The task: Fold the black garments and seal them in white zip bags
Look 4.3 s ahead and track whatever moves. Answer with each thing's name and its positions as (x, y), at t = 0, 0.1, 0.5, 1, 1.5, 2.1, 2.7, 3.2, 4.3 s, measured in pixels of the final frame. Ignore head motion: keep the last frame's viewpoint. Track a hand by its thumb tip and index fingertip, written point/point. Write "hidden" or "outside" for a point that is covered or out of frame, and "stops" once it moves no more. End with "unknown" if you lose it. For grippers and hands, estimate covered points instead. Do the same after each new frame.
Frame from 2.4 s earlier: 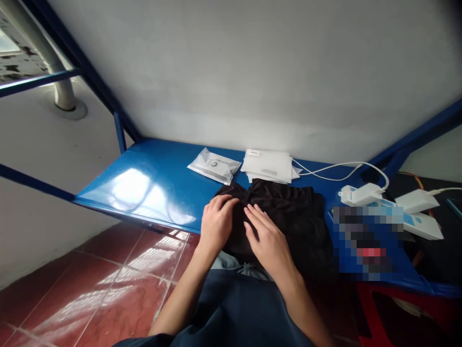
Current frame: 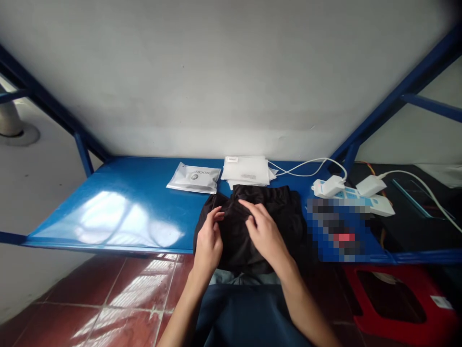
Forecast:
black garment: (235, 229) (252, 231) (274, 228) (262, 225) (270, 223) (281, 220) (260, 231) (256, 221) (244, 206)
translucent white zip bag: (246, 169) (246, 169) (246, 169) (246, 168) (232, 221) (230, 219) (227, 221) (230, 219) (237, 207)
left hand: (218, 222)/(223, 207) (232, 220)/(239, 205) (266, 219)/(271, 213) (235, 175)/(235, 176) (239, 243)/(242, 245) (244, 233)/(243, 234) (238, 238)/(241, 244) (245, 242)/(246, 246) (243, 245)/(244, 243)
right hand: (252, 217)/(241, 201) (274, 217)/(262, 202) (293, 220)/(287, 212) (256, 180)/(254, 178) (268, 219)/(258, 217) (286, 225)/(281, 207) (264, 232)/(254, 214) (255, 222)/(256, 203) (243, 208)/(247, 197)

